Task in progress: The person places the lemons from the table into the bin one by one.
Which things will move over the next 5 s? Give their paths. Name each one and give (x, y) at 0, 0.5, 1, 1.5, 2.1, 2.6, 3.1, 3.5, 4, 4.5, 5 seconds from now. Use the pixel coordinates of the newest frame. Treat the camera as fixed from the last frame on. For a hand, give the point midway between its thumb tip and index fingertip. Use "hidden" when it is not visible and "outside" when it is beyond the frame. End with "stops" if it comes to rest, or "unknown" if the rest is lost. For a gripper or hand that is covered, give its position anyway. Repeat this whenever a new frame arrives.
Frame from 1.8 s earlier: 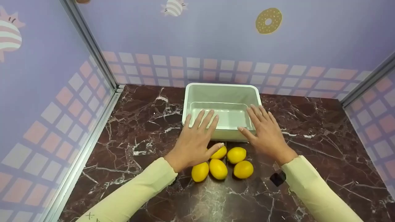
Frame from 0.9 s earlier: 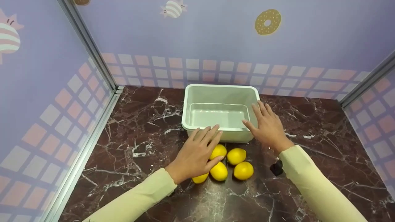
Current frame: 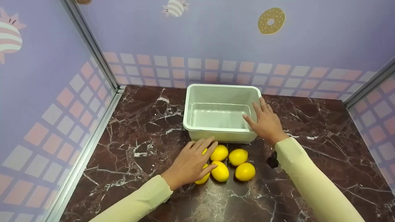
left hand: (215, 151) (212, 153) (211, 154) (211, 157) (209, 163) (207, 168) (207, 169) (208, 171) (207, 171) (205, 171) (204, 170)

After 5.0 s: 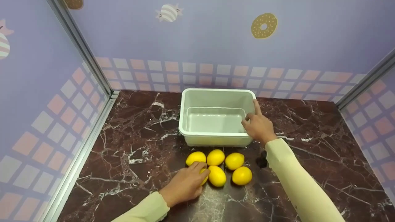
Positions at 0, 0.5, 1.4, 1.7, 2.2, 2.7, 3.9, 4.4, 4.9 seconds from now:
yellow lemon: (199, 177) (200, 172) (202, 162) (203, 159) (203, 156) (203, 154) (204, 146) (205, 143) (204, 140)
left hand: (201, 175) (203, 170) (204, 160) (206, 157) (206, 155) (206, 151) (206, 144) (206, 142) (205, 138)

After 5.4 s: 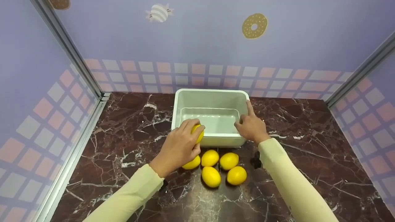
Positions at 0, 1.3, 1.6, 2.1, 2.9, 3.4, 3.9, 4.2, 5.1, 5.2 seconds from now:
yellow lemon: (194, 134) (194, 125) (194, 125) (193, 124) (196, 122) (199, 120) (201, 118) (203, 117) (208, 115) (209, 115)
left hand: (196, 133) (197, 123) (197, 123) (197, 122) (199, 120) (202, 117) (204, 117) (206, 116) (211, 113) (212, 113)

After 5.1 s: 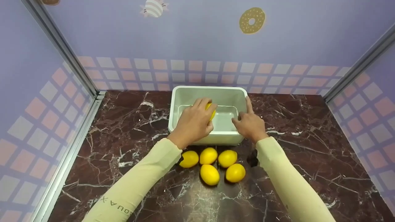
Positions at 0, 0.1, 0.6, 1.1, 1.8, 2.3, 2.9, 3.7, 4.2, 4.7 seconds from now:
yellow lemon: (206, 112) (207, 112) (209, 111) (212, 108) (215, 106) (216, 105) (217, 103) stops
left hand: (209, 111) (210, 110) (211, 110) (214, 108) (218, 107) (218, 106) (221, 105) (221, 102) stops

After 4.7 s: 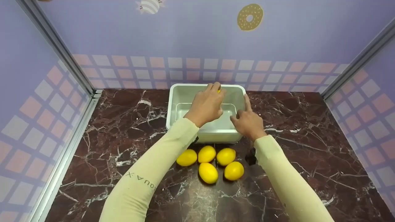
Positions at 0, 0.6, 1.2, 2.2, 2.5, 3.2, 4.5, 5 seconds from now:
yellow lemon: (215, 98) (216, 98) (216, 99) (225, 121) stops
left hand: (218, 99) (218, 99) (218, 99) (215, 99) (214, 100) (212, 102) (209, 107) (213, 112)

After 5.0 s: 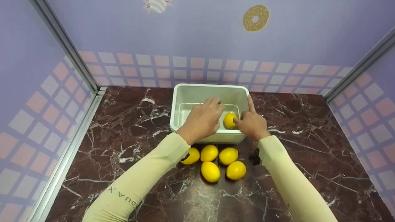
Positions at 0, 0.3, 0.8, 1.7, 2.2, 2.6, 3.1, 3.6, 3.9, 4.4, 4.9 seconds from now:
left hand: (217, 111) (219, 114) (221, 116) (222, 120) (222, 123) (222, 126) (223, 129) (223, 131) (225, 134) (228, 138) (229, 144)

